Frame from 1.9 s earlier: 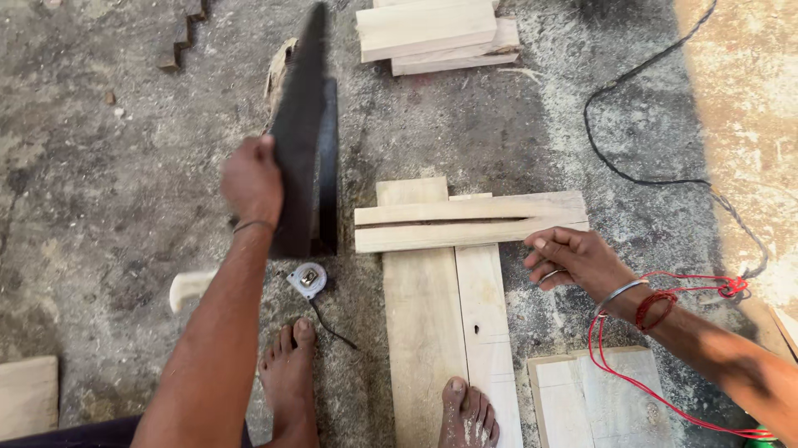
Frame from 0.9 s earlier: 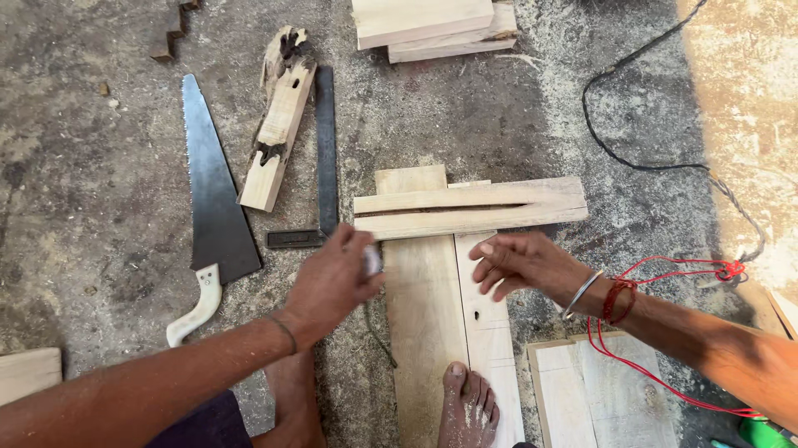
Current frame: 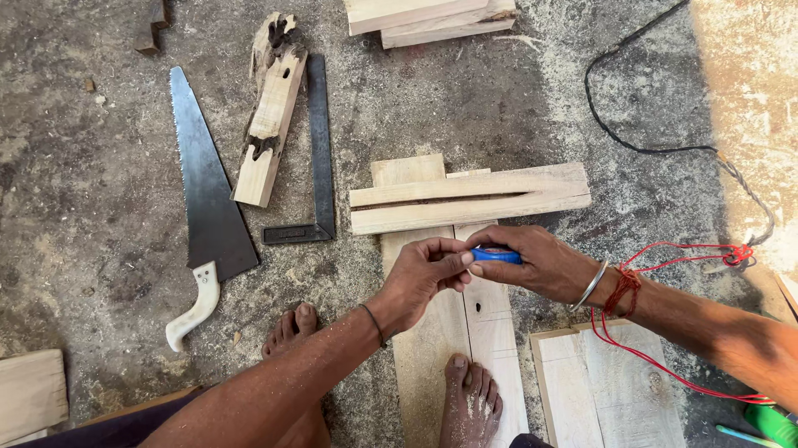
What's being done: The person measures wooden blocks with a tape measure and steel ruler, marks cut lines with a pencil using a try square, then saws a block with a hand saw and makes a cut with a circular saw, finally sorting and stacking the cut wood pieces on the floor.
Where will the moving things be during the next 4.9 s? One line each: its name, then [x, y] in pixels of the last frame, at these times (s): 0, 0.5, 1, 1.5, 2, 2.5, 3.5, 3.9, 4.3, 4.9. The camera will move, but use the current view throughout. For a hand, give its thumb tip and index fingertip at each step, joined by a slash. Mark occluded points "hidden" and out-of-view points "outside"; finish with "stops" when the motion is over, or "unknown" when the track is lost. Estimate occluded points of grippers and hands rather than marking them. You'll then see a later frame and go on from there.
blue and white tape measure: [495, 255] [617, 190] [605, 197] [583, 211] [585, 213] [580, 211] [598, 223] [588, 224] [598, 222] [596, 221]
wooden block with long dark streak: [469, 198] [469, 198] [469, 198] [445, 200] stops
green and blue pen: [748, 437] [748, 437] [748, 437] [748, 437] [748, 437] [748, 437] [748, 437] [748, 437] [719, 434] [589, 167]
left hand: [466, 258]/[469, 253] [343, 215]/[345, 216] [352, 219]/[347, 218] [335, 210]/[321, 202] [495, 269]/[506, 229] [491, 269]/[523, 228] [493, 274]/[518, 232] [493, 280]/[511, 234] [489, 276]/[517, 234] [490, 269]/[518, 230]
right hand: [478, 264]/[471, 248] [598, 192]/[601, 186] [588, 197]/[594, 194] [561, 212]/[569, 210] [566, 212]/[572, 209] [560, 213]/[571, 207] [452, 441]/[462, 431] [445, 421]/[454, 392] [615, 420]/[636, 391] [584, 163]/[564, 190]

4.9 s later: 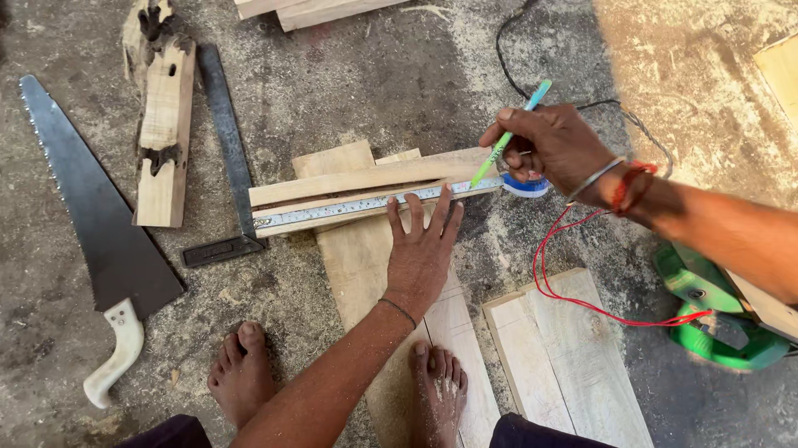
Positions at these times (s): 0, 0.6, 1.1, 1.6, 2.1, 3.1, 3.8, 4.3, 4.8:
blue and white tape measure: [525, 184] [530, 182] [528, 183] [529, 183] [496, 193] [415, 217] [270, 308] stops
metal try square: [236, 168] [236, 168] [236, 168] [236, 168] [236, 168] [236, 168] [236, 170] [264, 148] [411, 156]
green and blue pen: [510, 133] [461, 173] [453, 180] [452, 182] [501, 181] [446, 196] [458, 170] [471, 159] [467, 163]
left hand: [435, 248]/[455, 204] [446, 248]/[453, 204] [446, 250]/[452, 205] [445, 251]/[453, 208] [440, 250]/[451, 206] [427, 234]/[417, 201] [226, 253]/[223, 231] [278, 231]/[265, 211] [389, 250]/[413, 219]
right hand: [505, 129]/[490, 159] [441, 178]/[427, 181] [434, 201]/[445, 192] [433, 203]/[442, 193] [477, 187]/[478, 168] [422, 219]/[411, 185] [457, 199]/[444, 150] [482, 171]/[455, 137] [470, 181]/[451, 142]

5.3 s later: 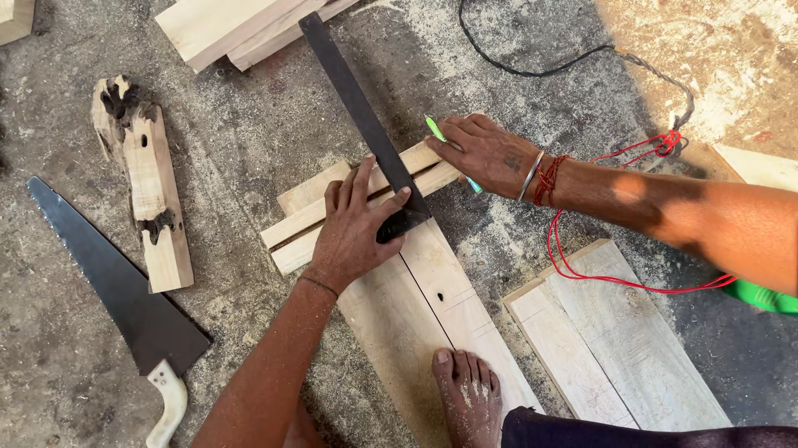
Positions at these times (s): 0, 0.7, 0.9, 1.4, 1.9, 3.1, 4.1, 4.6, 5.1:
green and blue pen: [454, 154] [455, 157] [454, 156] [447, 157] [440, 155] [477, 236] [588, 334] stops
right hand: [462, 168]/[430, 136] [462, 174]/[431, 142] [463, 172]/[431, 142] [430, 155]/[422, 153] [426, 167]/[420, 156] [461, 242]/[490, 263] [570, 350]/[602, 351] [459, 371]/[456, 350] [459, 373]/[453, 353]

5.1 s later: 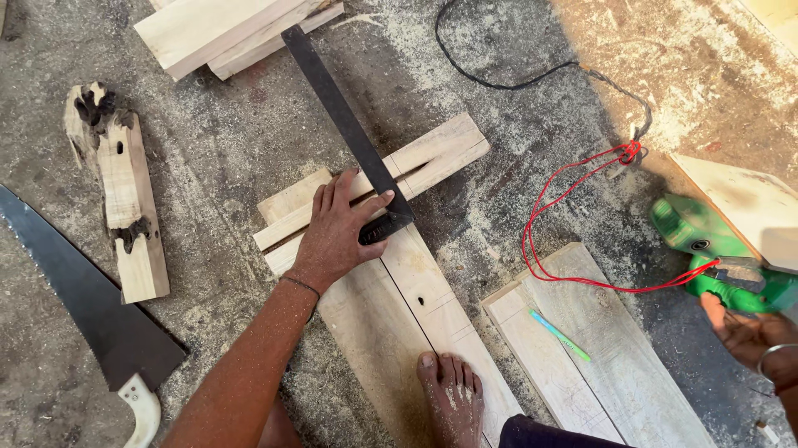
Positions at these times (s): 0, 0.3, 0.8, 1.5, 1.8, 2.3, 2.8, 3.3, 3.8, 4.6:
metal try square: [362, 149] [365, 145] [371, 141] [376, 139] [378, 140] [376, 136] [373, 134] [374, 133] [373, 137] [369, 145]
green circular saw with cord: [726, 246] [718, 255] [740, 150] [504, 199] [504, 200] [497, 201] [487, 197] [523, 192] [488, 206] [460, 169]
left hand: [383, 246]/[388, 197] [388, 243]/[391, 192] [389, 242]/[394, 188] [396, 246]/[397, 187] [396, 246]/[399, 187] [396, 245]/[400, 186] [396, 246]/[400, 186] [398, 245]/[400, 186] [397, 249]/[399, 188] [394, 255]/[397, 195]
right hand: [441, 379]/[435, 359] [441, 369]/[437, 349] [448, 364]/[445, 340] [545, 206]/[533, 204] [551, 209]/[538, 209] [537, 196]/[533, 207] [528, 186]/[524, 199] [570, 186]/[563, 189] [541, 199]/[533, 203] [514, 178]/[513, 188]

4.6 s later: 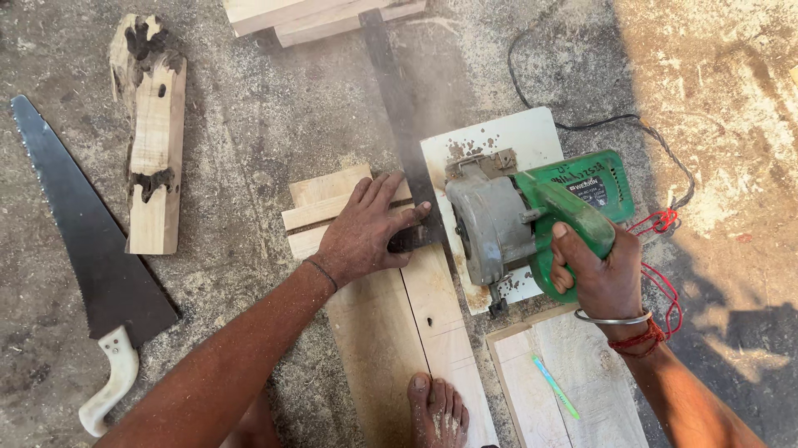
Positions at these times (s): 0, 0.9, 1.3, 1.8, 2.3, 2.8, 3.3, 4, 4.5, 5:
hand saw with white handle: [95, 261] [95, 261] [95, 261] [95, 261] [95, 261] [95, 261] [98, 246] [290, 148] [516, 231] [472, 254]
green circular saw with cord: [530, 218] [508, 72] [768, 123] [792, 262] [740, 282] [736, 294] stops
left hand: [409, 266]/[427, 208] [406, 265]/[425, 212] [406, 261]/[424, 208] [402, 261]/[419, 208] [400, 255]/[418, 204] [408, 248]/[411, 198] [162, 256]/[82, 257] [315, 146]/[291, 128] [485, 264]/[447, 186] [425, 240]/[426, 165]
right hand: [558, 228]/[552, 236] [541, 55]/[532, 69] outside outside [730, 314]/[737, 316] [665, 310]/[647, 316] [551, 266]/[531, 281] [426, 308]/[431, 268] [499, 313]/[499, 318] [484, 345]/[489, 359]

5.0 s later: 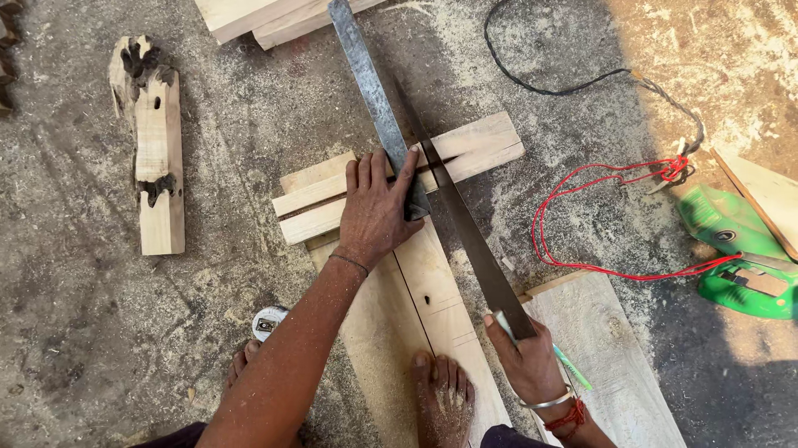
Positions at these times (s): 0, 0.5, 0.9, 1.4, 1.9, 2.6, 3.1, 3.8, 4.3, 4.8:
hand saw with white handle: [466, 230] [447, 194] [468, 230] [478, 241] [483, 254] [456, 209] [455, 213] [469, 246] [457, 224] [461, 226]
left hand: [421, 223]/[411, 146] [418, 221]/[414, 150] [418, 217]/[416, 149] [418, 213]/[417, 148] stops
right hand: [488, 321]/[496, 336] [475, 276]/[478, 300] [497, 302]/[496, 329] [502, 317]/[504, 345] [509, 329]/[512, 358] [481, 287]/[483, 315] [476, 282]/[477, 311] [497, 325]/[502, 348] [480, 294]/[484, 319] [485, 300]/[490, 326]

